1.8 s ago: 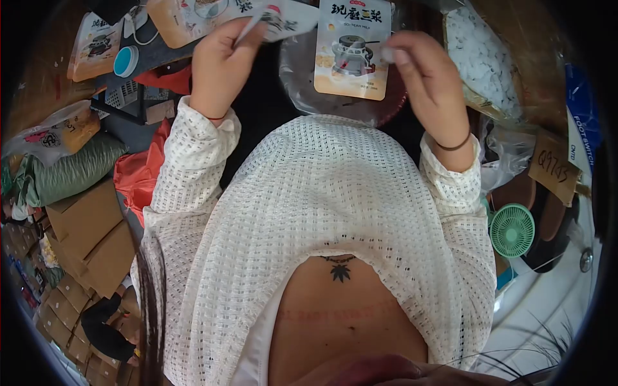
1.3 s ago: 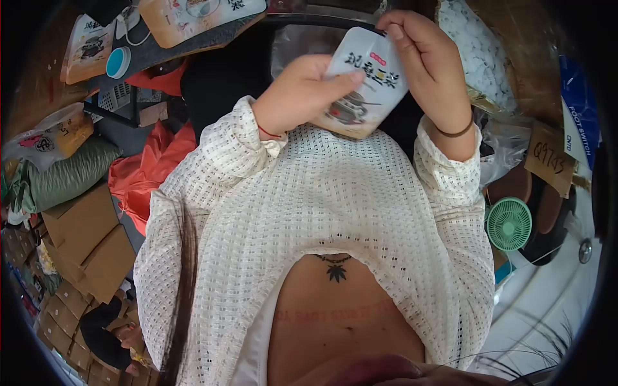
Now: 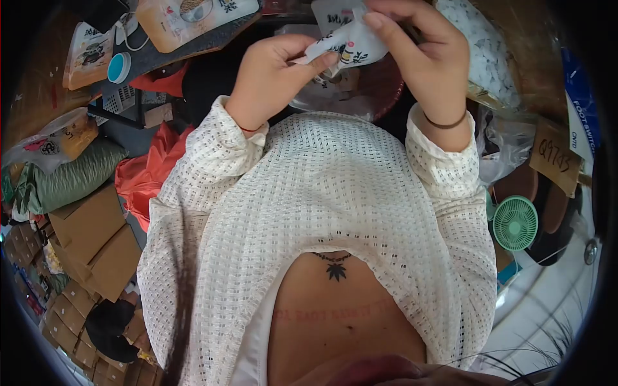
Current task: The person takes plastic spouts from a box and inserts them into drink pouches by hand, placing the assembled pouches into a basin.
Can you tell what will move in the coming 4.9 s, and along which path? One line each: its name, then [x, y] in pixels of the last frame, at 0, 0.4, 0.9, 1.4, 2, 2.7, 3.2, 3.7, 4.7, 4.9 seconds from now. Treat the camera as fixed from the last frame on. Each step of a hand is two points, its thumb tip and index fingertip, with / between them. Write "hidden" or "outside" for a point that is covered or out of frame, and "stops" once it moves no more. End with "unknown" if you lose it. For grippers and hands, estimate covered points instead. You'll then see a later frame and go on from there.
printed soy milk pouch: [346, 48] [358, 81] [336, 47] [332, 55] [362, 76] [303, 90] [299, 97] [309, 90] [341, 37] [341, 37]
white plastic spout: [359, 14] [382, 23] hidden hidden hidden hidden hidden hidden hidden hidden
white plastic spout: hidden hidden hidden [483, 37] [383, 42] [308, 32] [299, 40] [310, 26] hidden hidden
left hand: [333, 61]/[328, 60] [358, 88]/[367, 83] [338, 31]/[348, 25] [333, 45]/[341, 45] [356, 83]/[354, 80] [300, 89]/[311, 83] [294, 96]/[308, 87] [306, 84]/[320, 80] [204, 116]/[222, 116] [143, 80]/[150, 69]
right hand: [371, 19]/[372, 12] [447, 34]/[447, 10] [451, 34]/[457, 24] [472, 29]/[478, 27] [393, 46]/[387, 34] outside outside [378, 7]/outside [281, 158]/[274, 145] [311, 151]/[311, 137]

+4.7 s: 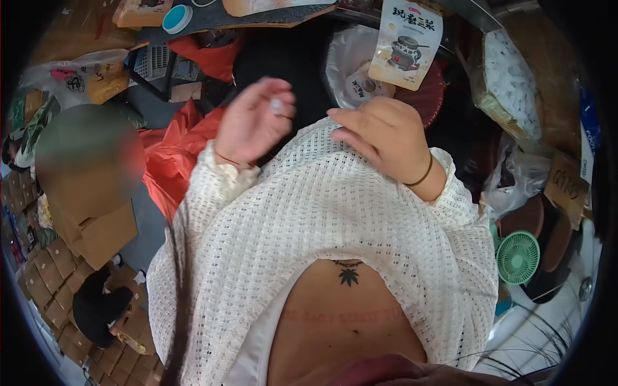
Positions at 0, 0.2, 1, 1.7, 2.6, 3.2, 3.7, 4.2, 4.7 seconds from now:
printed soy milk pouch: hidden hidden hidden outside outside outside [390, 79] [414, 109] [405, 46]
white plastic spout: hidden hidden hidden hidden hidden [418, 108] [453, 83] [444, 63] hidden
red basin with plastic liner: [384, 77] [384, 77] [376, 78] [372, 81] stops
left hand: [262, 82]/[282, 86] [194, 41]/[203, 33] [333, 91]/[317, 64] [437, 213]/[482, 189] [458, 319]/[499, 270] [313, 23]/outside [386, 85]/[387, 80] [414, 118]/[420, 114] [368, 7]/outside
right hand: [341, 136]/[339, 121] [364, 140]/[365, 127] [515, 171]/[516, 178] [517, 179]/[518, 183] [481, 155]/[480, 162] [412, 110]/[409, 100] [459, 83]/[457, 72] [499, 64]/[495, 52] [510, 75]/[514, 65]

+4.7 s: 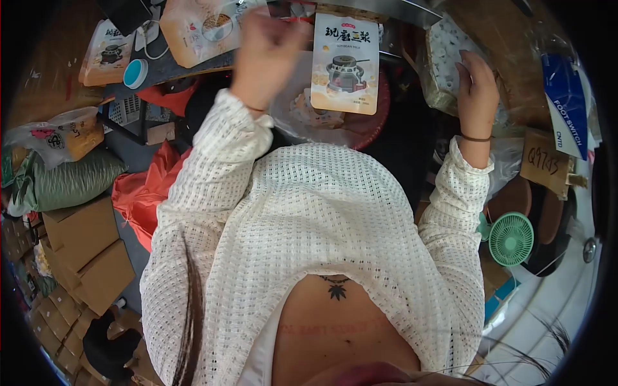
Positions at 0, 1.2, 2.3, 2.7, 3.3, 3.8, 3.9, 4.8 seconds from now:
printed soy milk pouch: [212, 29] [349, 78] [351, 51] hidden hidden hidden hidden hidden
printed soy milk pouch: hidden [217, 31] [356, 104] [349, 85] [347, 64] [347, 64] hidden hidden
printed soy milk pouch: hidden hidden hidden hidden [252, 48] [253, 51] [253, 51] [369, 115]
white plastic spout: hidden hidden [384, 60] [354, 24] [351, 22] [349, 21] hidden hidden
left hand: [303, 34]/[273, 16] [352, 82]/[361, 75] [352, 103]/[350, 105] [351, 85]/[362, 79] [247, 71]/[260, 41] [241, 68]/[259, 42] [241, 68]/[259, 42] [367, 116]/[366, 117]
right hand: [462, 66]/[464, 54] [452, 78]/[466, 65] [392, 63]/[389, 53] [455, 80]/[466, 64] [455, 70]/[457, 54] [435, 69]/[438, 52] [436, 69]/[439, 54] [406, 79]/[401, 72]

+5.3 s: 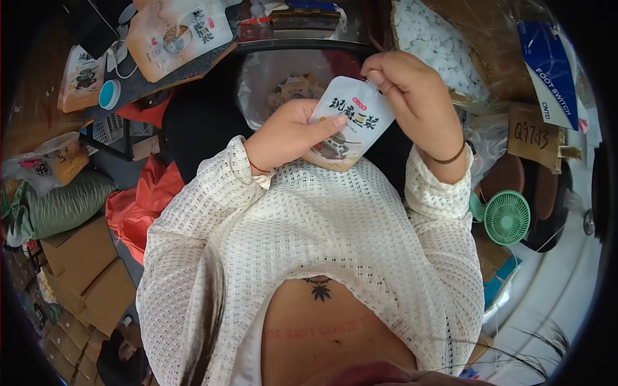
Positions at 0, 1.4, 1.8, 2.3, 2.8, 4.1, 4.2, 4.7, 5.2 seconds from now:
printed soy milk pouch: [348, 124] [318, 47] [318, 47] hidden hidden hidden hidden hidden hidden
printed soy milk pouch: [180, 39] [298, 72] [333, 96] [328, 100] [310, 58] hidden hidden hidden hidden
printed soy milk pouch: hidden [177, 39] [177, 39] [177, 39] [180, 39] [308, 59] [310, 62] [323, 50] hidden
white plastic spout: hidden [390, 36] [366, 59] [341, 38] hidden hidden hidden hidden hidden
left hand: [346, 120]/[352, 124] [289, 86]/[288, 78] [327, 103]/[327, 99] [329, 104]/[339, 96] [215, 49]/[195, 23] [310, 52]/[320, 47] [311, 52]/[322, 48] [302, 105]/[305, 100] [310, 91]/[310, 83]
right hand: [373, 78]/[371, 72] [403, 42]/[398, 24] [376, 59]/[367, 42] [437, 41]/[437, 27] [436, 43]/[431, 39] [414, 30]/[419, 22] [410, 37]/[416, 27] [413, 40]/[422, 40] [417, 42]/[424, 43]

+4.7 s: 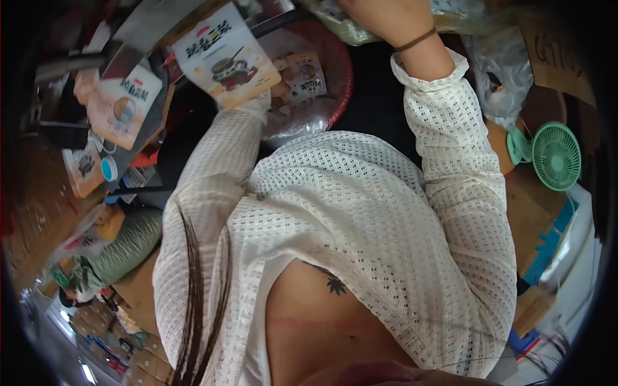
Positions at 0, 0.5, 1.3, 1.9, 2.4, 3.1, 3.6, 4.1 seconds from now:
fanned bunch of spouted pouches: hidden hidden hidden [299, 76] [299, 79] [287, 82] [267, 87] [274, 104]
left hand: [292, 89]/[295, 82] [296, 71]/[295, 62] [287, 86]/[291, 79] [290, 128]/[283, 123] [293, 103]/[295, 101] [273, 72]/[269, 70] [245, 84]/[241, 74] [251, 117]/[241, 98]

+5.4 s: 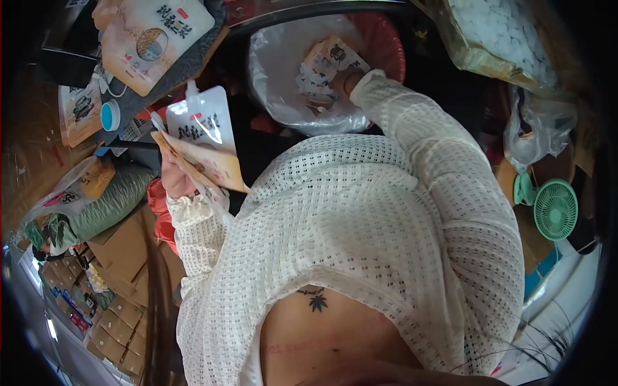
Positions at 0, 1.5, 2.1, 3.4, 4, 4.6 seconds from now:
fanned bunch of spouted pouches: [201, 152] [221, 142] [227, 135] [233, 134] [240, 131] [273, 114]
small bunch of spouted pouches: [326, 68] [322, 65] [330, 57] [319, 70] [322, 43] [337, 59]
left hand: [182, 167]/[175, 135] [193, 156]/[185, 143] [196, 146]/[193, 128] [199, 147]/[194, 134] [204, 144]/[198, 128] [241, 121]/[239, 106]
right hand: [340, 90]/[336, 86] [342, 54]/[341, 43] [319, 54]/[320, 49] [339, 74]/[337, 63] [341, 39]/[343, 41] [364, 68]/[361, 54]

